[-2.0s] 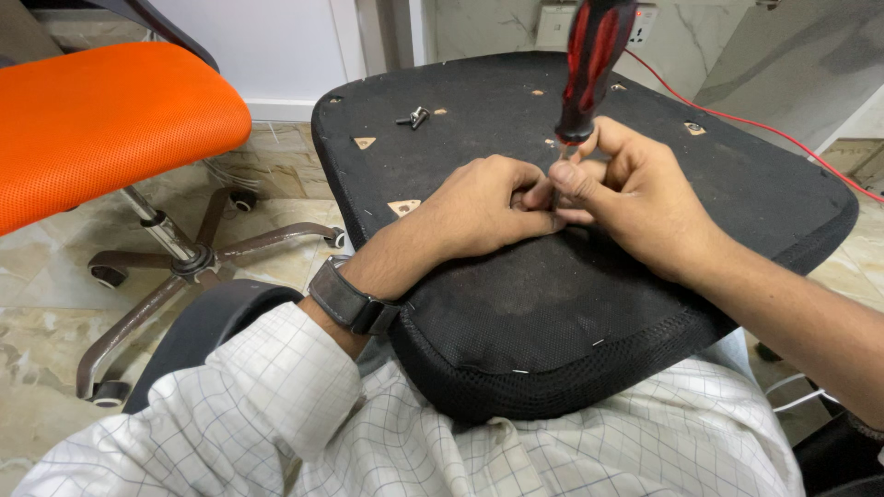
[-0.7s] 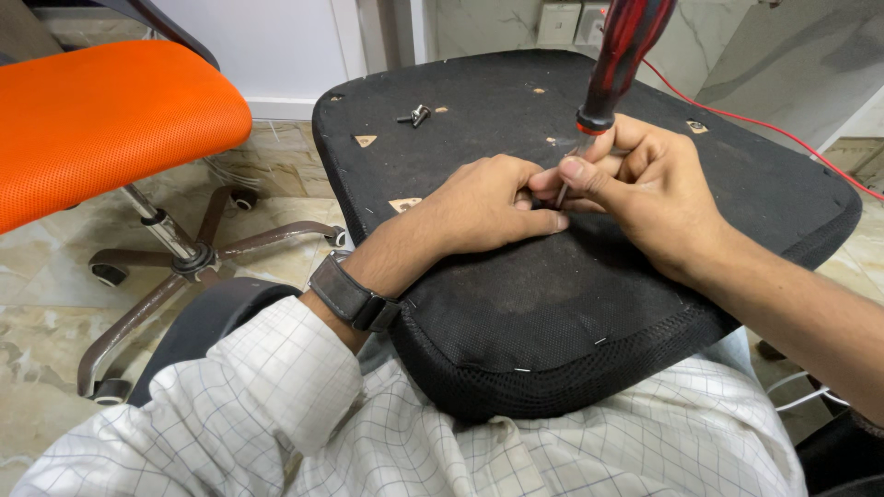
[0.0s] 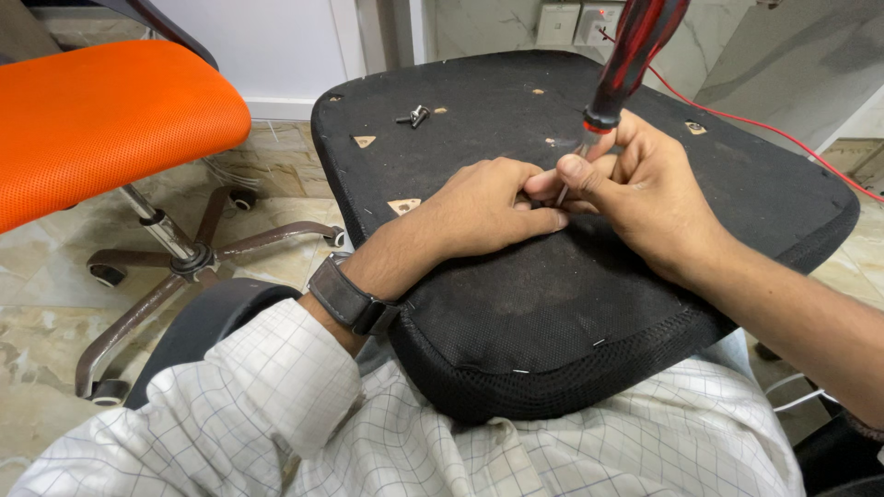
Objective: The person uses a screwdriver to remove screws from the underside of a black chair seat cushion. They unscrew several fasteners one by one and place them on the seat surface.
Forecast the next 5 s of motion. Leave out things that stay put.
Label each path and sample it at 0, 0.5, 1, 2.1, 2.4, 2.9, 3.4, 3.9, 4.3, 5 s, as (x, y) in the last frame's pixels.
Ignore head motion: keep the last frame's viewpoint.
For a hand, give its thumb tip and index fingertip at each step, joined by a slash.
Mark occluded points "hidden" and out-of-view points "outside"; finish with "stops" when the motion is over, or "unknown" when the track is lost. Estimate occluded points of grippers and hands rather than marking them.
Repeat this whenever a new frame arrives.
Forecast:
red and black screwdriver: (606, 104) (602, 94) (595, 103) (605, 96) (596, 97) (587, 103) (594, 95) (593, 104) (602, 101) (596, 97)
right hand: (571, 156)/(580, 160) (579, 151)/(558, 162) (575, 159)/(561, 167) (574, 153)/(581, 158) (581, 153)/(556, 173) (567, 161)/(574, 171) (568, 157)/(572, 162) (572, 163)/(555, 175) (569, 160)/(573, 162) (576, 152)/(573, 155)

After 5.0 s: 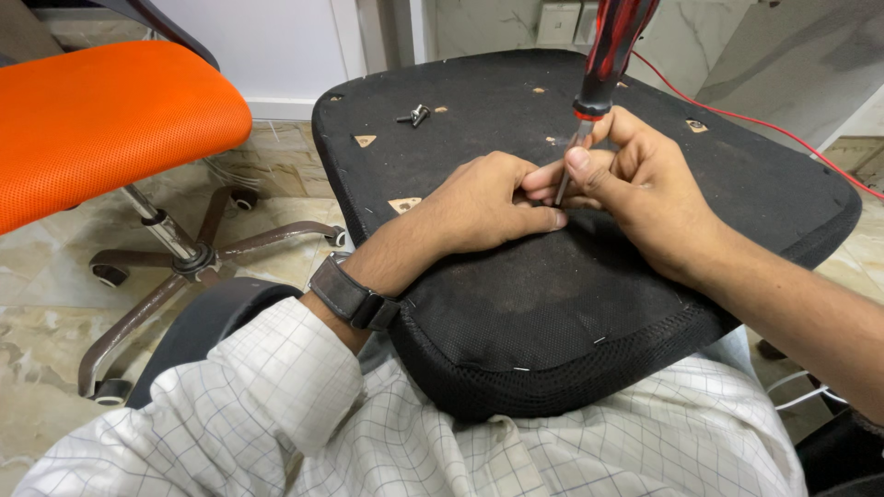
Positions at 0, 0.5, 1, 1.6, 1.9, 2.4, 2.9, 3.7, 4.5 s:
right hand: (576, 150)/(573, 153) (569, 159)/(570, 163) (573, 153)/(579, 154) (581, 147)/(566, 150) (577, 156)/(572, 170) (576, 150)/(581, 159) (578, 148)/(552, 164) stops

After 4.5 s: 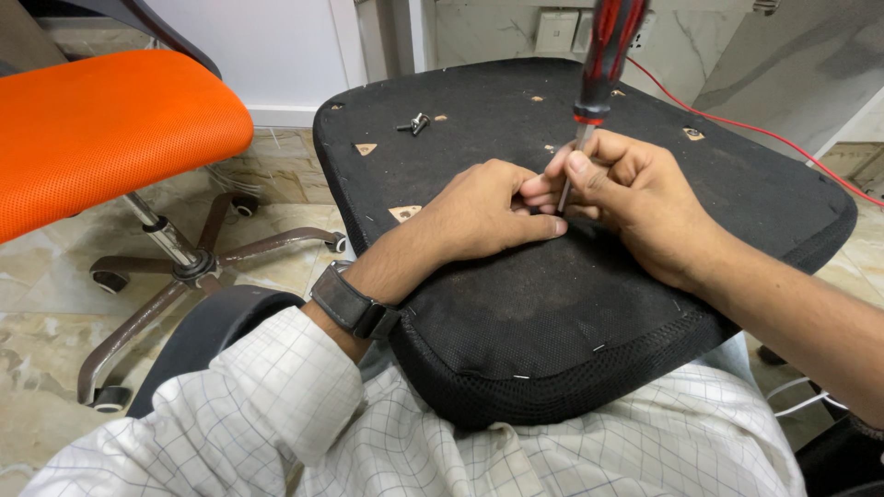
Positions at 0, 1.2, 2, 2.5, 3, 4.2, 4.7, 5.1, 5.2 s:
red and black screwdriver: (594, 98) (642, 90) (642, 97) (629, 99) (657, 92) (668, 86) (715, 72) (733, 67) (730, 67)
black screw: hidden (564, 212) (549, 222) hidden hidden hidden (467, 163) stops
left hand: (560, 232)/(539, 227) (573, 231)/(530, 234) (559, 238)/(520, 234) (568, 228)/(553, 224) (563, 221)/(537, 218) (489, 205)/(448, 200) (456, 202)/(439, 202) (423, 236)/(357, 218) (432, 244)/(364, 229)
right hand: (575, 159)/(552, 170) (598, 139)/(590, 149) (592, 140)/(578, 154) (583, 148)/(575, 162) (604, 134)/(598, 150) (622, 126)/(617, 137) (666, 103)/(660, 113) (687, 96)/(683, 107) (689, 96)/(685, 106)

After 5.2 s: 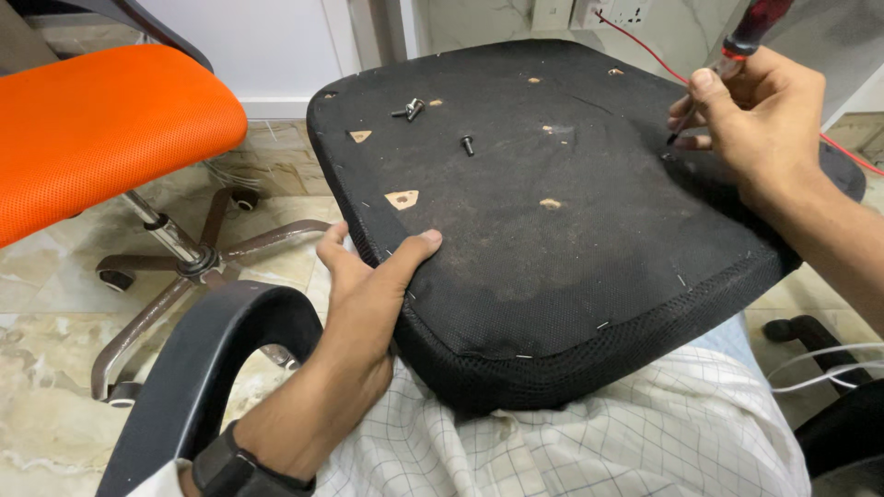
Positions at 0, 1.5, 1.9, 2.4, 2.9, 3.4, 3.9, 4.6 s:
red and black screwdriver: (743, 39) (825, 89) (836, 115) (826, 120) (807, 115) (822, 95) (786, 81) (763, 95)
black chair seat cushion: (566, 202) (516, 210) (523, 204) (526, 204) (527, 207) (529, 207) (531, 207) (536, 214)
left hand: (430, 233)/(361, 220) (338, 131)/(313, 153) (359, 119)/(335, 142) (347, 119)/(335, 141) (338, 122)/(312, 126) (344, 126)/(328, 148) (346, 128)/(331, 152) (306, 73)/(279, 63)
right hand: (698, 71)/(694, 82) (746, 104)/(721, 130) (757, 123)/(735, 145) (745, 129)/(726, 151) (733, 136)/(713, 154) (744, 121)/(727, 142) (725, 125)/(715, 127) (698, 139)/(695, 147)

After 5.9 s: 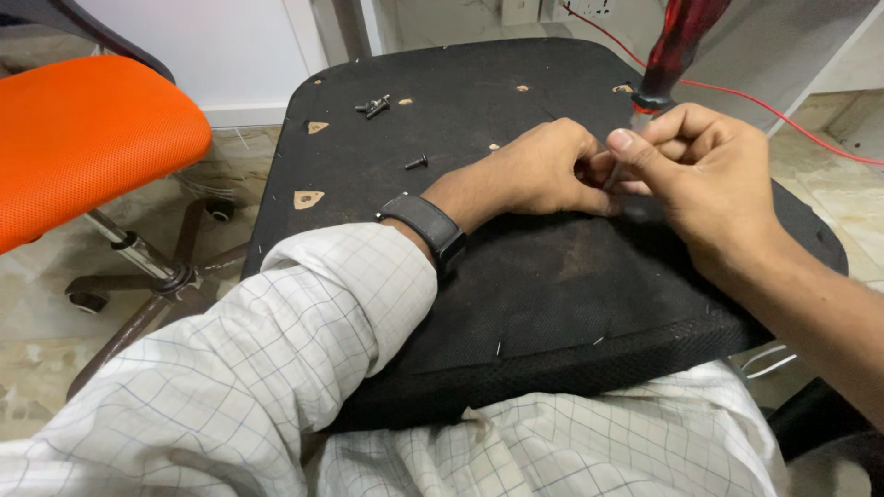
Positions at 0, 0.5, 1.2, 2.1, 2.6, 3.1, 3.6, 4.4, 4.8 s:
red and black screwdriver: (658, 83) (653, 81) (645, 83) (655, 101) (662, 88) (665, 93) (648, 103) (647, 104) (643, 95)
right hand: (621, 138)/(628, 148) (622, 138)/(627, 140) (610, 146)/(619, 147) (619, 153)/(615, 152) (618, 142)/(620, 154) (624, 141)/(627, 150) (613, 151)/(626, 160) (623, 157)/(616, 165) (614, 153)/(628, 156)

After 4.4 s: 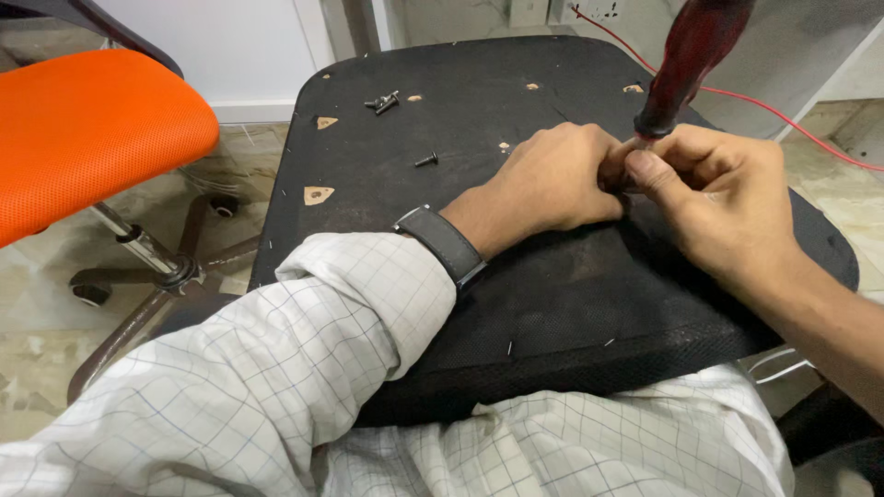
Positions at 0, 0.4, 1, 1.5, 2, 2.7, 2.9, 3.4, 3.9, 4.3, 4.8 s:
red and black screwdriver: (663, 106) (659, 98) (674, 83) (683, 90) (686, 92) (683, 93) (681, 83) (719, 100) (729, 94) (705, 93) (680, 92)
left hand: (616, 208)/(606, 180) (624, 210)/(602, 186) (622, 207)/(599, 179) (600, 229)/(590, 213) (596, 216)/(597, 209) (602, 215)/(599, 198) (609, 216)/(605, 204) (607, 217)/(597, 198) (611, 219)/(595, 200) stops
right hand: (637, 160)/(630, 167) (628, 155)/(642, 159) (636, 151)/(634, 140) (638, 143)/(637, 150) (651, 139)/(641, 144) (647, 140)/(638, 145) (662, 132)/(632, 140) (650, 137)/(643, 148) (660, 134)/(683, 123) (645, 142)/(661, 124) (626, 144)/(618, 152)

